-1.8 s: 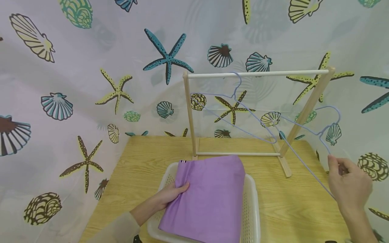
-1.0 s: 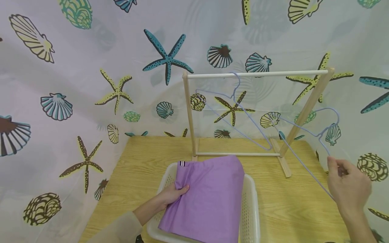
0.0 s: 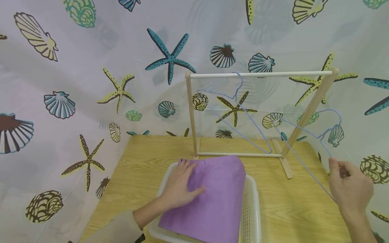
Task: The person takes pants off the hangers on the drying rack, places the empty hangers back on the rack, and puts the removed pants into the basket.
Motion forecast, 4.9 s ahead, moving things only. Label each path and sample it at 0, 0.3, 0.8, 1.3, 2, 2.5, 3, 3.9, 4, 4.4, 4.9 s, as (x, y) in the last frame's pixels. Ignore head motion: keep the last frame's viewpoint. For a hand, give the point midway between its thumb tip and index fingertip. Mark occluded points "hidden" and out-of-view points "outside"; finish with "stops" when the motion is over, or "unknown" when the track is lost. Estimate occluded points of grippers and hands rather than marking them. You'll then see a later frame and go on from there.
left hand: (203, 173) (216, 188) (219, 198) (218, 201) (216, 205) (217, 208) (216, 208) (233, 204) (233, 204) (234, 207) (234, 210)

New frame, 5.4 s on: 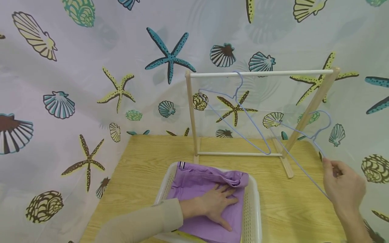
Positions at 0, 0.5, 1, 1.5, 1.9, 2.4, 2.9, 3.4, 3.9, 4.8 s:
left hand: (234, 209) (216, 203) (192, 207) (193, 209) (194, 210) (194, 210) (198, 205) (203, 164) (196, 133) (197, 119)

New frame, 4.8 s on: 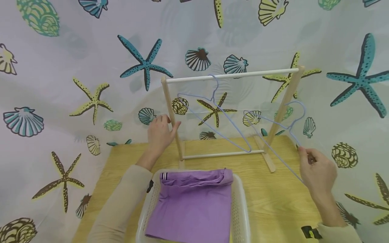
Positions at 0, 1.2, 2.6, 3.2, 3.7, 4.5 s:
light blue wire hanger: (284, 138) (282, 133) (275, 114) (269, 108) (263, 104) (256, 109)
right hand: (297, 150) (293, 145) (290, 125) (284, 117) (279, 112) (272, 114)

